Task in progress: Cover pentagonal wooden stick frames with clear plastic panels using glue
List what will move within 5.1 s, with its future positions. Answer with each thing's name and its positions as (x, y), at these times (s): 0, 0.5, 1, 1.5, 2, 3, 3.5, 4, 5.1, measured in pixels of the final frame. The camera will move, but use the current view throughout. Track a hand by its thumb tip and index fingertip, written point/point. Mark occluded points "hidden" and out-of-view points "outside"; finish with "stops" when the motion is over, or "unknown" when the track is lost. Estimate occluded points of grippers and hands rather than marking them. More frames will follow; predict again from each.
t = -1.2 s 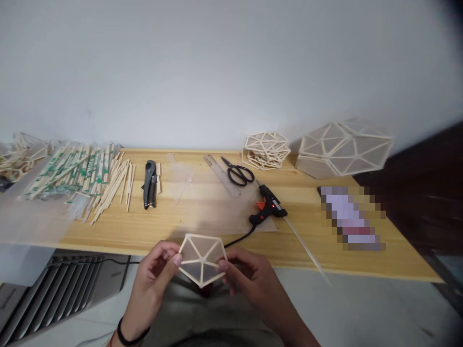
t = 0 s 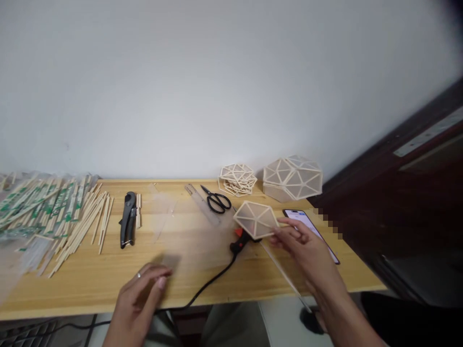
plastic-covered pentagonal stick frame: (256, 220) (253, 213) (255, 210) (255, 210) (255, 210) (255, 210) (255, 210) hidden hidden
second plastic-covered pentagonal stick frame: (237, 173) (237, 173) (246, 165) (256, 157) (256, 173) (256, 205) stops
left hand: (165, 283)/(171, 276) (167, 274)/(172, 271) (167, 276)/(172, 271) (168, 278)/(172, 271) (169, 279)/(172, 272) (164, 254)/(165, 243) (164, 210)/(171, 199) unknown
right hand: (269, 228)/(273, 223) (253, 199)/(259, 203) unknown

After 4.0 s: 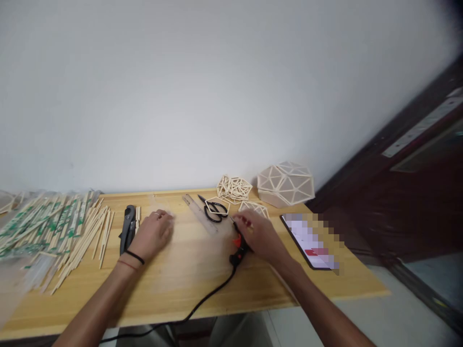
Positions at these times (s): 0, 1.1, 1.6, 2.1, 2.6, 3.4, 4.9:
large translucent plastic sheet: (198, 249) (198, 249) (195, 250) (194, 249) (169, 257) (150, 272) (124, 272)
black scissors: (213, 209) (213, 209) (213, 209) (213, 209) (193, 214) (182, 216) (214, 211)
right hand: (236, 218)/(232, 222) (220, 211)/(217, 215) (229, 267)/(226, 268) (238, 262)/(233, 263) (237, 261)/(232, 263) (175, 230)/(170, 226) (206, 219)/(201, 217)

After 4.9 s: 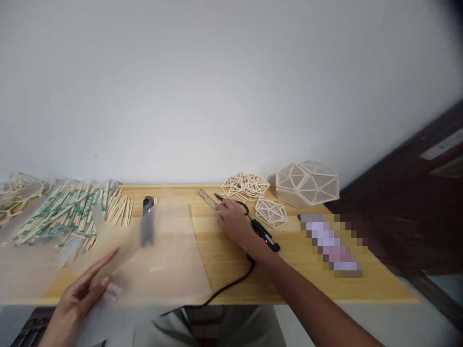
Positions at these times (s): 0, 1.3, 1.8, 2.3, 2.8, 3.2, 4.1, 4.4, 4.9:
large translucent plastic sheet: (153, 255) (157, 276) (161, 280) (131, 273) (167, 268) (187, 258) (188, 259) (189, 261) (184, 276)
bare pentagonal stick frame with spokes: (236, 186) (236, 186) (236, 186) (236, 186) (232, 186) (230, 186) (219, 205) (214, 213) (209, 221)
small clear plastic offcut: hidden (176, 222) (178, 222) (195, 194) hidden hidden hidden hidden hidden
left hand: (113, 275)/(113, 253) (120, 282)/(121, 255) (122, 285)/(124, 259) (86, 299)/(87, 273) (128, 285)/(130, 259) (152, 261)/(154, 239) (148, 261)/(148, 240) (147, 263)/(149, 242) (138, 273)/(143, 248)
right hand: (221, 212)/(217, 210) (185, 224)/(182, 216) (192, 239)/(185, 239) (190, 199)/(192, 196) (216, 181)/(220, 176) (225, 184)/(228, 178) (226, 197)/(223, 192) (220, 210)/(218, 196) (214, 221)/(212, 202)

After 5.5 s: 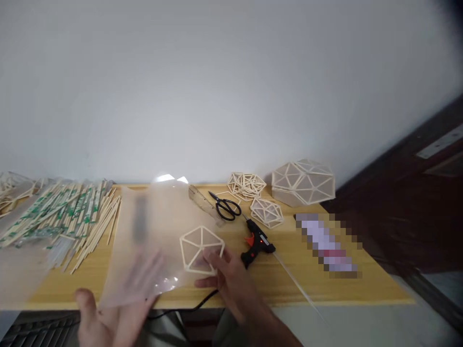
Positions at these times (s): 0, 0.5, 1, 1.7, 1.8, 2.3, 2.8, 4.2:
large translucent plastic sheet: (159, 241) (155, 273) (160, 271) (157, 269) (156, 270) (154, 270) (156, 273) (163, 274)
bare pentagonal stick frame with spokes: (202, 250) (181, 296) (179, 292) (177, 299) (176, 301) (171, 318) (171, 313) (156, 330)
left hand: (83, 288)/(141, 248) (169, 295)/(168, 270) (164, 297)/(177, 287) (165, 305)/(177, 295) (163, 304)/(176, 296) (154, 301)/(172, 290) (151, 301)/(174, 288) (154, 327)/(161, 329)
right hand: (203, 250)/(203, 251) (195, 317)/(183, 323) (193, 308)/(194, 338) (190, 332)/(173, 281) (190, 322)/(168, 281) (187, 336)/(156, 298) (187, 322)/(156, 295) (176, 326)/outside

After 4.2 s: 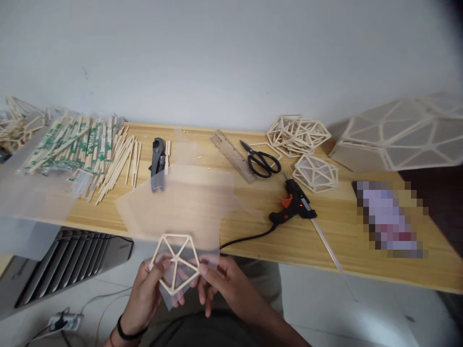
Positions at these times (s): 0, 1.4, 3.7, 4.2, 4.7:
large translucent plastic sheet: (181, 218) (187, 214) (194, 222) stops
black scissors: (260, 160) (258, 155) (217, 308) (221, 304) hidden
bare pentagonal stick frame with spokes: (175, 261) (171, 260) (185, 268) (187, 272) (188, 272)
left hand: (173, 259)/(179, 258) (179, 261)/(180, 238) (187, 262)/(189, 242) (190, 266)/(193, 246) (191, 266)/(195, 248)
right hand: (196, 266)/(193, 279) (266, 163)/(263, 149) (206, 312)/(196, 317) (210, 304)/(197, 319) unknown

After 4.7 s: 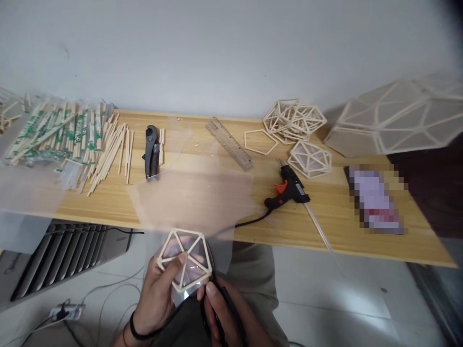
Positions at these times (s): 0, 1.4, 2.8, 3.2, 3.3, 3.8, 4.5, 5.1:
large translucent plastic sheet: (191, 212) (200, 210) (202, 207) (199, 205) (198, 204) (200, 199) (191, 183) (190, 174)
black scissors: hidden (220, 285) (221, 256) (222, 263) (223, 263) (225, 253) (223, 212) (218, 200)
bare pentagonal stick frame with spokes: (185, 258) (185, 260) (179, 267) (177, 271) (178, 273) (182, 263) (178, 241) (163, 233)
left hand: (188, 252)/(192, 235) (188, 253)/(189, 233) (179, 260)/(183, 247) (176, 267)/(186, 250) (178, 269)/(187, 252) (182, 263)/(197, 244) (178, 240)/(191, 229) (162, 234)/(179, 227)

